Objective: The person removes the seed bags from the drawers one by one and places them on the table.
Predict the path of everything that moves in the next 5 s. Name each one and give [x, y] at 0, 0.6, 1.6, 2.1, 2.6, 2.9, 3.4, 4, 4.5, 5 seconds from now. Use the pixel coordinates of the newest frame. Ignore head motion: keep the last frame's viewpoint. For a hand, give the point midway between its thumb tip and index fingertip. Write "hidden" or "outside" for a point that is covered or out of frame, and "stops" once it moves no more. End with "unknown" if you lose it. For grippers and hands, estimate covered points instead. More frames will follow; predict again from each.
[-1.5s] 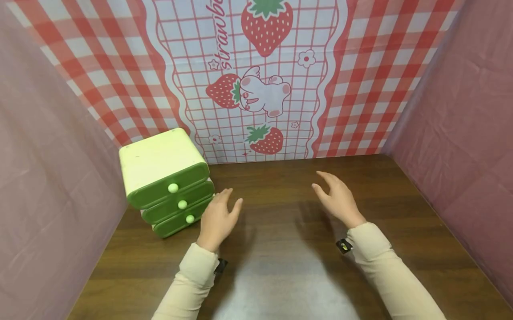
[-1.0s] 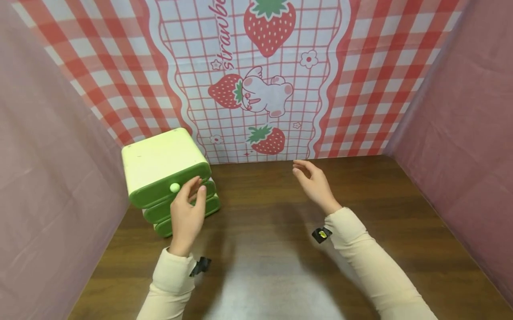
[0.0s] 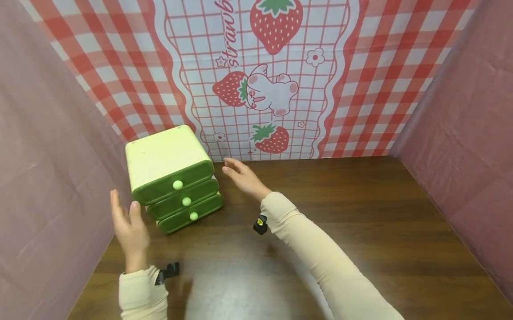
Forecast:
small green three-drawer cabinet: [172, 177] [172, 177] [186, 175] [202, 175] [222, 174] [235, 172] [257, 171] [274, 173] [280, 175] [281, 173]
green drawer with round knob: [176, 183] [176, 184] [189, 183] [204, 182] [224, 181] [237, 181] [258, 181] [273, 183] [281, 185] [281, 184]
left hand: [131, 195] [145, 195] [158, 193] [174, 190] [193, 187] [205, 185] [225, 184] [242, 184] [248, 187] [245, 183]
right hand: [229, 163] [215, 169] [229, 169] [245, 172] [265, 174] [279, 177] [300, 181] [318, 187] [326, 188] [327, 191]

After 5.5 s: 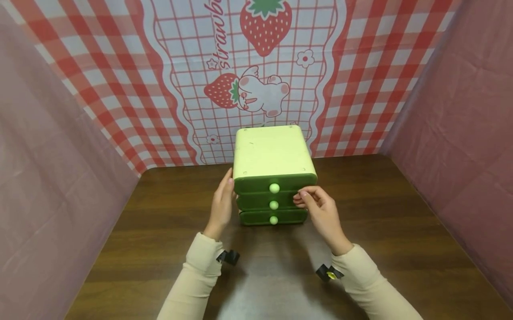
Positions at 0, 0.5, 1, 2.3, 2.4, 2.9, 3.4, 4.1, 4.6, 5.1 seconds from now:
green drawer with round knob: [275, 185] [275, 185] [274, 185] [278, 201] [279, 203] [282, 212] [282, 214] stops
right hand: [303, 192] [278, 193] [275, 189] [278, 212] [279, 215] [281, 231] [281, 238] [282, 244] [291, 246] [317, 234]

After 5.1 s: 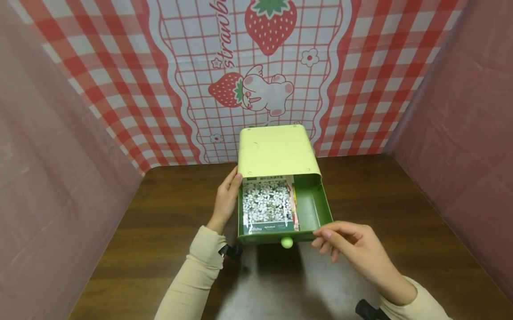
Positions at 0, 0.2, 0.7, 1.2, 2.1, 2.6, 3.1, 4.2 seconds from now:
right hand: [322, 233] [329, 212] [306, 179] [286, 197] [282, 201] [282, 200] [289, 189] [294, 204]

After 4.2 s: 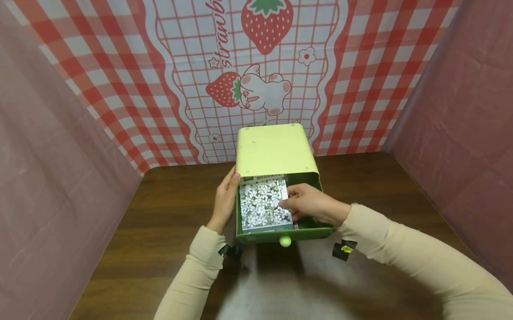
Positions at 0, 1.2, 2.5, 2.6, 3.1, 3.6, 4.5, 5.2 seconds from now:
white-flower seed packet: [265, 204] [275, 205] [317, 170] [323, 161] [342, 145] [337, 164] [330, 184] [327, 187]
right hand: [292, 202] [304, 200] [341, 172] [348, 164] [364, 146] [358, 163] [342, 185] [338, 190]

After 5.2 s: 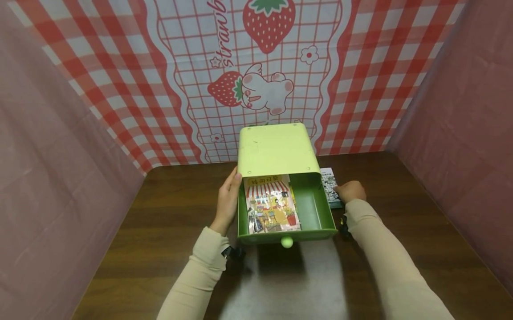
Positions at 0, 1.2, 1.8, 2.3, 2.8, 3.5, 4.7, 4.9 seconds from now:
right hand: [340, 190] [331, 155] [304, 175] [286, 200] [283, 204] [283, 204] [288, 186] [290, 185]

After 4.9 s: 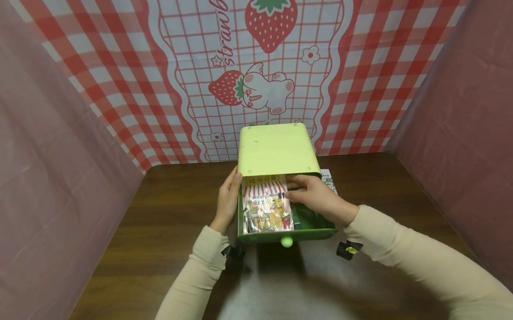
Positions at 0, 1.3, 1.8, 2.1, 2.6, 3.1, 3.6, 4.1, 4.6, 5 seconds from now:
pink illustrated seed packet: [266, 204] [269, 204] [274, 202] [277, 202] [282, 213] [289, 218] [302, 199] [337, 152] [356, 146] [360, 154]
right hand: [290, 185] [289, 196] [294, 192] [297, 194] [302, 203] [312, 207] [327, 191] [360, 150] [377, 147] [379, 155]

